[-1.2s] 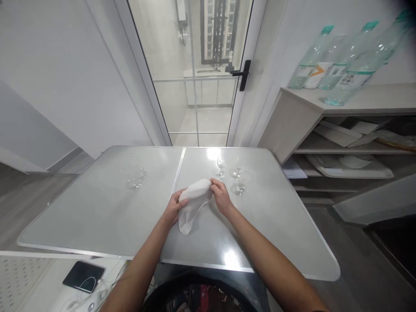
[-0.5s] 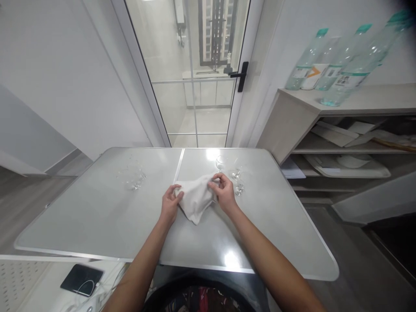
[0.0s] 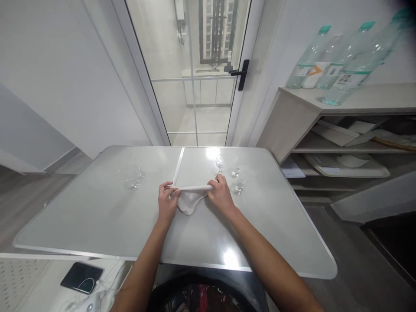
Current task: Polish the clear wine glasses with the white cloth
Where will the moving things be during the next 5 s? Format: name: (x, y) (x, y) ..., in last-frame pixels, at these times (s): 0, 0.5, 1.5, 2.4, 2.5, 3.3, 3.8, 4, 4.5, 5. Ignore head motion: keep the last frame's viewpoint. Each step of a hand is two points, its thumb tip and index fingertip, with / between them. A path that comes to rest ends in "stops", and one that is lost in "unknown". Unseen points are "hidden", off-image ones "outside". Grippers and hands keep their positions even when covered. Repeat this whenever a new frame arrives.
white cloth: (192, 198) (196, 195) (199, 208) (198, 209) (199, 212) (188, 206) (192, 204) (200, 193) (194, 197) hidden
clear wine glass: (130, 179) (130, 179) (188, 200) (187, 204) (186, 207) (179, 208) (182, 205) (188, 201) (184, 204) (196, 217)
left hand: (179, 190)/(180, 192) (145, 177)/(117, 180) (185, 203)/(187, 190) (183, 217)/(181, 205) (180, 214)/(180, 209) (168, 202)/(163, 210) (175, 204)/(172, 211) (182, 210)/(178, 214) (181, 216)/(181, 227) (196, 224)/(190, 235)
right hand: (209, 189)/(206, 188) (204, 186)/(201, 185) (193, 208)/(187, 189) (194, 197)/(192, 181) (194, 200)/(190, 182) (188, 217)/(180, 197) (190, 210)/(184, 198) (197, 193)/(197, 182) (205, 188)/(194, 191) unknown

